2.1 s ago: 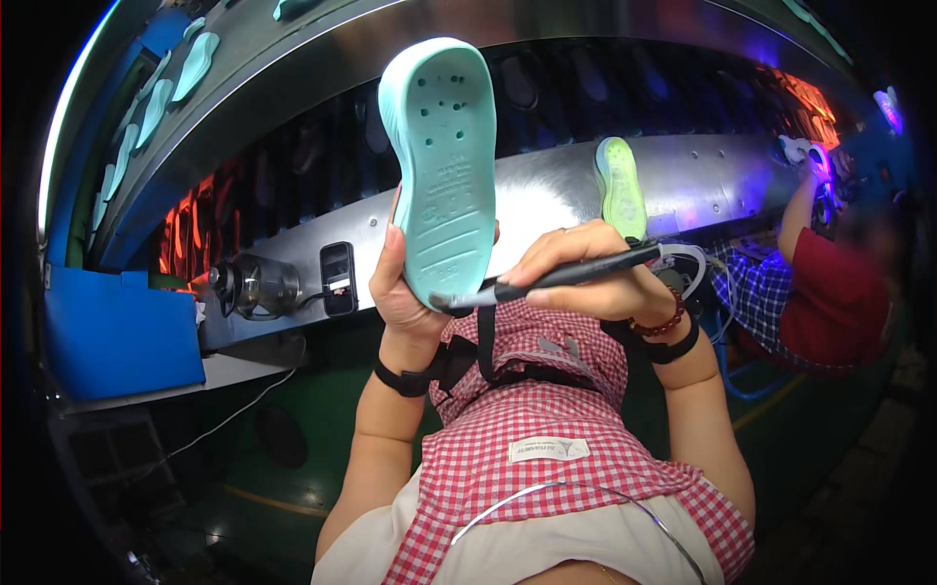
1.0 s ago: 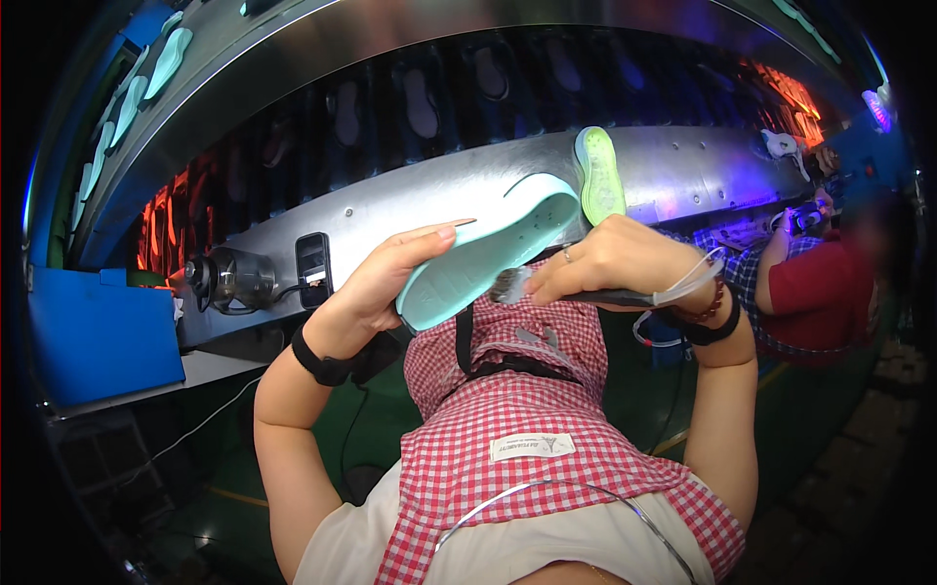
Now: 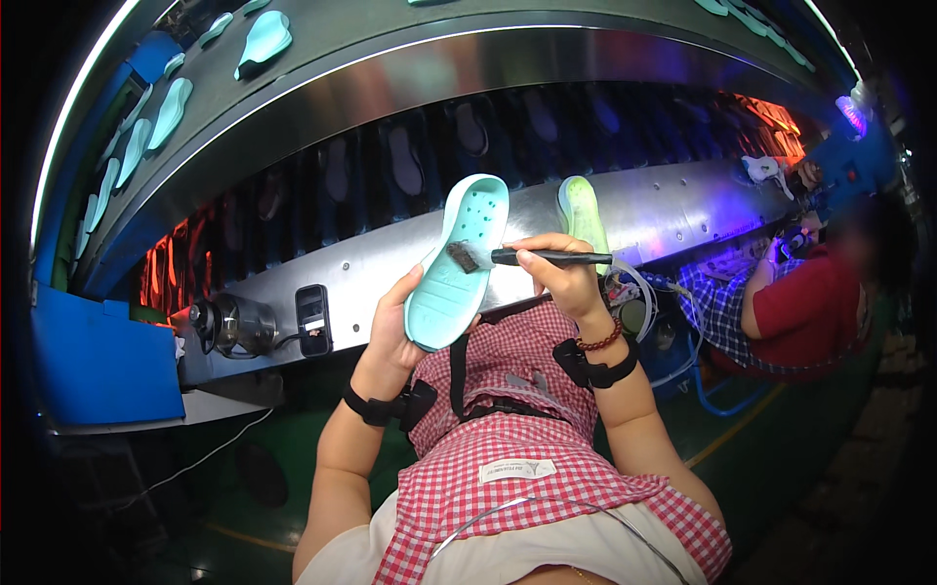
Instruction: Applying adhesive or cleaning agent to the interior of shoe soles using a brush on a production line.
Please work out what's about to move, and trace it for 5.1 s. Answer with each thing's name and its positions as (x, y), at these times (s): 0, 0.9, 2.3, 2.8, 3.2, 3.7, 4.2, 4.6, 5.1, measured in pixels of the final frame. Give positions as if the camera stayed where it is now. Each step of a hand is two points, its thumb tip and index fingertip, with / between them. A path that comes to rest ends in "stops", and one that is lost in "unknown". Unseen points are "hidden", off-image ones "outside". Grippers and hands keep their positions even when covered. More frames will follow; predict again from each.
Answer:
black-handled brush with tube: (527, 257) (580, 262) (606, 265) (605, 279) (615, 260) (621, 246) (593, 249) (529, 252) (516, 306)
turquoise shoe sole: (458, 263) (340, 5) (326, 15) stops
turquoise shoe sole: (265, 41) (265, 41) outside outside outside (498, 209) (451, 270) (491, 300) (460, 287)
left hand: (416, 265)/(456, 260) (283, 20)/(336, 0) outside outside outside (458, 260)/(481, 232) (423, 270)/(467, 257) (419, 270)/(493, 252) (399, 267)/(453, 246)
right hand: (520, 258)/(512, 248) (601, 267)/(588, 253) (613, 267)/(607, 257) (614, 281)/(607, 272) (618, 266)/(615, 252) (627, 248)/(626, 238) (601, 251)/(593, 238) (524, 254)/(518, 243) (506, 317)/(496, 304)

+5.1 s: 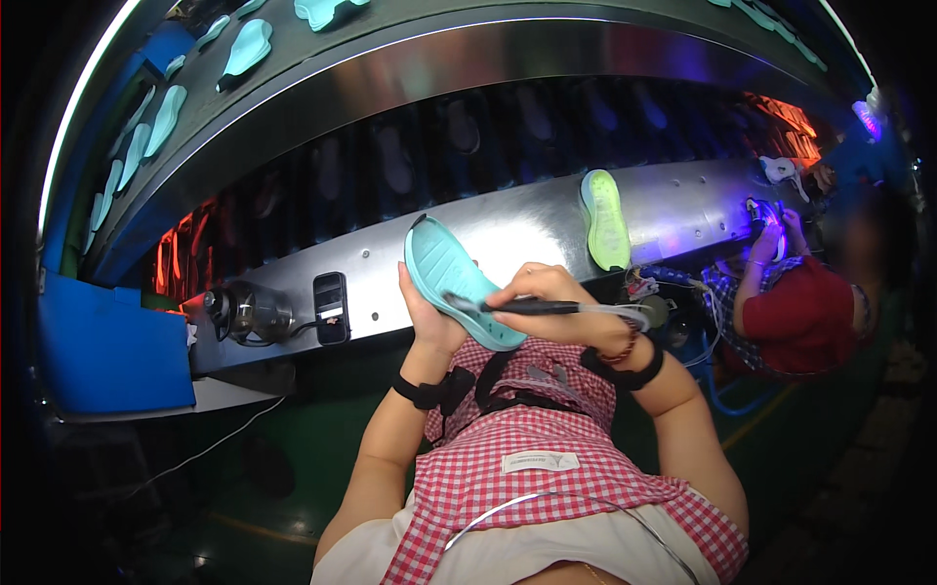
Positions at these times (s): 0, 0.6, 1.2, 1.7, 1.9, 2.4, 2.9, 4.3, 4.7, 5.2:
black-handled brush with tube: (515, 307) (524, 279) (555, 308) (528, 288) (527, 315) (533, 335) (556, 309) (527, 310) (531, 329) (510, 310)
turquoise shoe sole: (460, 285) (456, 284) (410, 267) (417, 224) (435, 225) (513, 271) (478, 307) (415, 286) (396, 270) (422, 234)
left hand: (399, 264)/(453, 244) (378, 263)/(447, 234) (319, 271)/(387, 213) (350, 267)/(419, 216) (398, 269)/(452, 240) (451, 272)/(490, 262) (415, 294)/(452, 299) (330, 277)/(402, 227) (311, 278)/(384, 222) (369, 276)/(427, 229)
right hand: (505, 319)/(495, 305) (516, 306)/(502, 291) (540, 323)/(528, 301) (532, 297)/(517, 280) (521, 325)/(508, 308) (530, 351)/(512, 336) (557, 334)/(541, 322) (510, 338)/(497, 317) (522, 342)/(506, 324) (515, 315)/(501, 304)

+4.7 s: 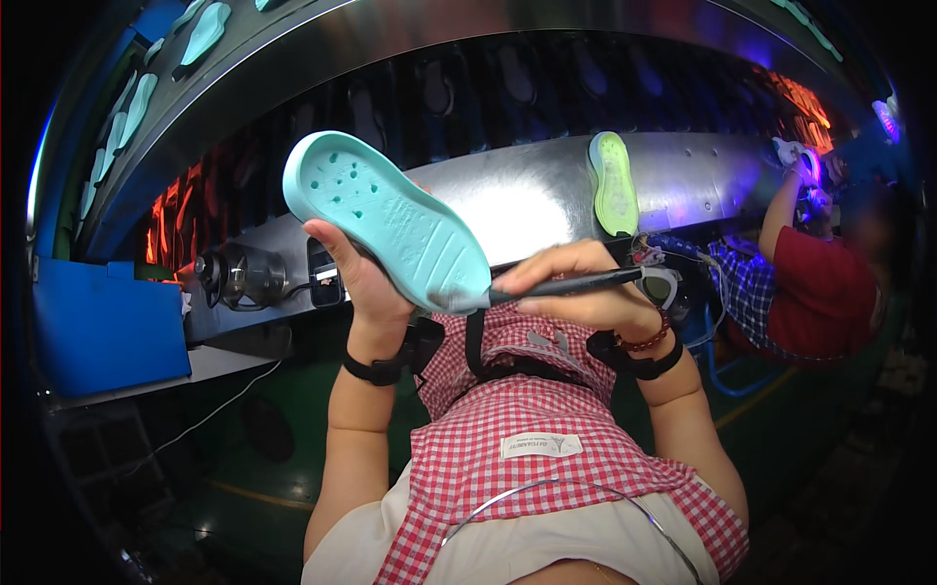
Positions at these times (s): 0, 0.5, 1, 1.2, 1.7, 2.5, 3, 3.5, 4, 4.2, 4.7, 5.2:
black-handled brush with tube: (539, 290) (516, 268) (525, 254) (528, 259) (536, 307) (565, 269) (526, 248) (545, 208) (508, 253) (533, 268) (619, 218) (624, 235)
turquoise shoe sole: (389, 222) (417, 181) (412, 168) (421, 158) (491, 220) (470, 258) (481, 217) (468, 215) (459, 207) (460, 205) outside outside
left hand: (295, 231)/(377, 170) (358, 228)/(423, 175) (348, 205)/(423, 165) (347, 196)/(422, 160) (434, 207)/(476, 206) (434, 242)/(458, 247) (434, 219)/(473, 215) (432, 220)/(466, 212) (422, 216)/(457, 210) (405, 213)/(449, 203) outside outside
right hand: (528, 305)/(511, 283) (521, 273)/(505, 261) (510, 282)/(494, 261) (511, 281)/(495, 261) (536, 324)/(517, 309) (570, 288)/(548, 274) (517, 249)/(504, 241) (531, 211)/(527, 195) (503, 256)/(491, 234) (559, 251)/(519, 251) (660, 221)/(631, 208) (631, 245)/(626, 225)

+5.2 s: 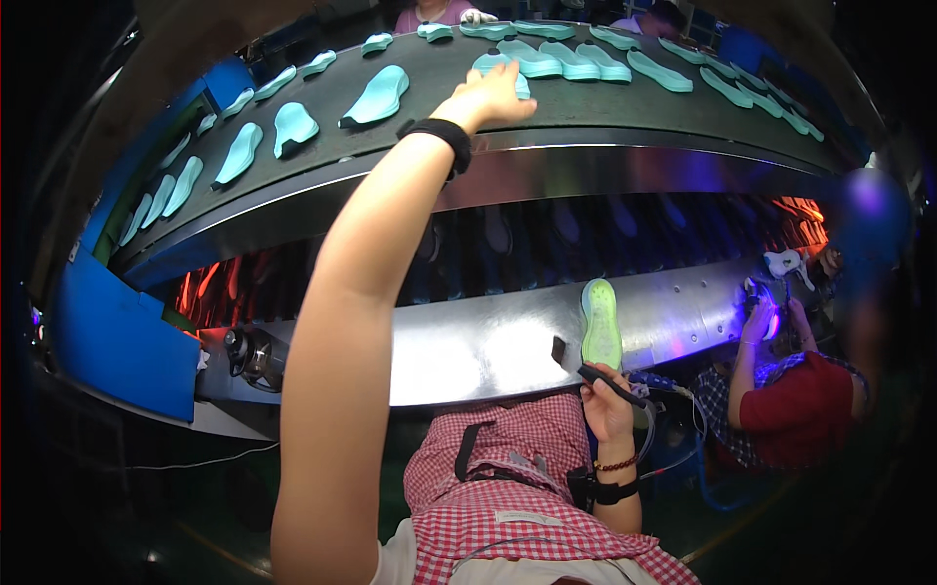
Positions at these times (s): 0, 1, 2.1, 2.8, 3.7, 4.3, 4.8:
black-handled brush with tube: (594, 374) (596, 360) (520, 365) (512, 397) (518, 397) (536, 412) (538, 419)
turquoise shoe sole: (501, 75) (432, 247) (461, 373) (429, 346) (471, 322) (490, 384) (460, 371)
left hand: (527, 110)/(508, 71) (387, 304)/(422, 280) (409, 346)/(471, 341) (363, 339)/(432, 310) (416, 344)/(461, 337) (445, 367)/(479, 380) (387, 345)/(434, 360)
right hand: (600, 383)/(597, 366) (600, 361)/(598, 350) (507, 377)/(500, 362) (505, 411)/(495, 391) (513, 407)/(505, 391) (533, 430)/(516, 417) (533, 432)/(522, 419)

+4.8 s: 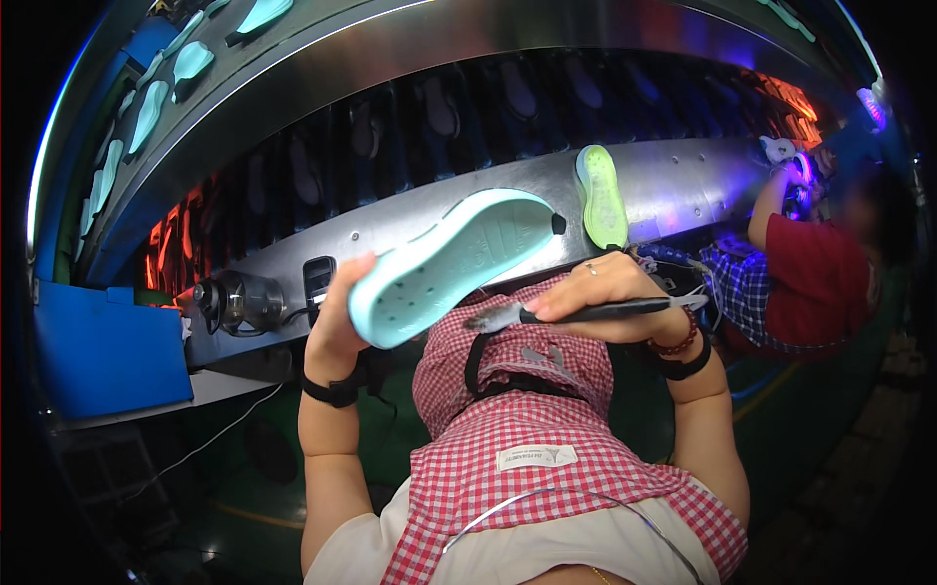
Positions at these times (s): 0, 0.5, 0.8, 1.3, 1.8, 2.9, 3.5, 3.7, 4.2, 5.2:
black-handled brush with tube: (565, 312) (498, 293) (530, 287) (530, 323) (523, 274) (536, 330) (575, 321) (565, 301) (564, 285) (609, 251)
turquoise shoe sole: (454, 265) (440, 269) (431, 268) (398, 248) (397, 227) (444, 185) (495, 282) (487, 277) (473, 267) outside
left hand: (359, 249)/(420, 257) (373, 249)/(443, 226) (356, 249)/(435, 212) (313, 254)/(391, 197) (319, 225)/(387, 174) (371, 215)/(434, 183) (468, 264)/(490, 265) (463, 259)/(483, 257) (438, 257)/(466, 253) (305, 8)/outside
right hand: (560, 329)/(547, 313) (490, 302)/(482, 284) (515, 306)/(503, 284) (524, 331)/(505, 316) (529, 282)/(514, 267) (530, 353)/(513, 337) (571, 327)/(551, 327) (570, 308)/(548, 308) (564, 310)/(541, 293) (628, 252)/(618, 238)

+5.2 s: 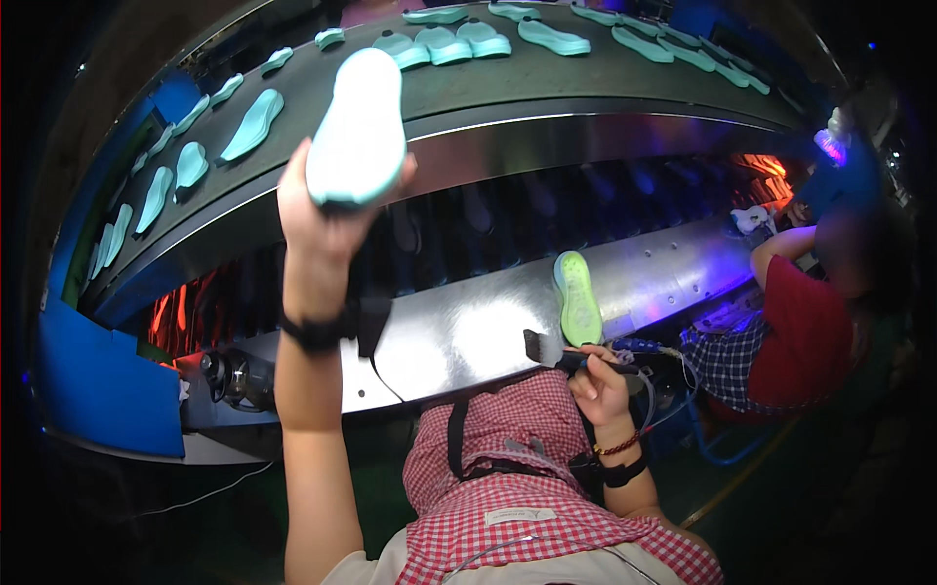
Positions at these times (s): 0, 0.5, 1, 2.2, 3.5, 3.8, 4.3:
black-handled brush with tube: (578, 360) (584, 353) (588, 362) (605, 352) (498, 380) (524, 345) (524, 404)
turquoise shoe sole: (359, 132) (405, 64) (405, 64) (405, 64) hidden hidden hidden
turquoise shoe sole: (401, 51) (443, 41) (400, 38) (509, 108) (460, 363) (472, 370) (435, 356)
turquoise shoe sole: (442, 45) (442, 45) (436, 40) (607, 52) hidden hidden hidden
turquoise shoe sole: (483, 38) (483, 38) (475, 38) (637, 53) hidden hidden hidden
left hand: (314, 142)/(366, 118) (457, 16)/(431, 26) (437, 53)/(409, 48) (466, 124)/(454, 113) (411, 349)/(455, 332) (411, 346)/(469, 330) (376, 350)/(430, 317)
right hand: (595, 359)/(587, 348) (594, 354)/(588, 347) (599, 362)/(595, 352) (601, 359)/(604, 345) (492, 390)/(484, 376) (508, 367)/(500, 353) (512, 418)/(500, 405)

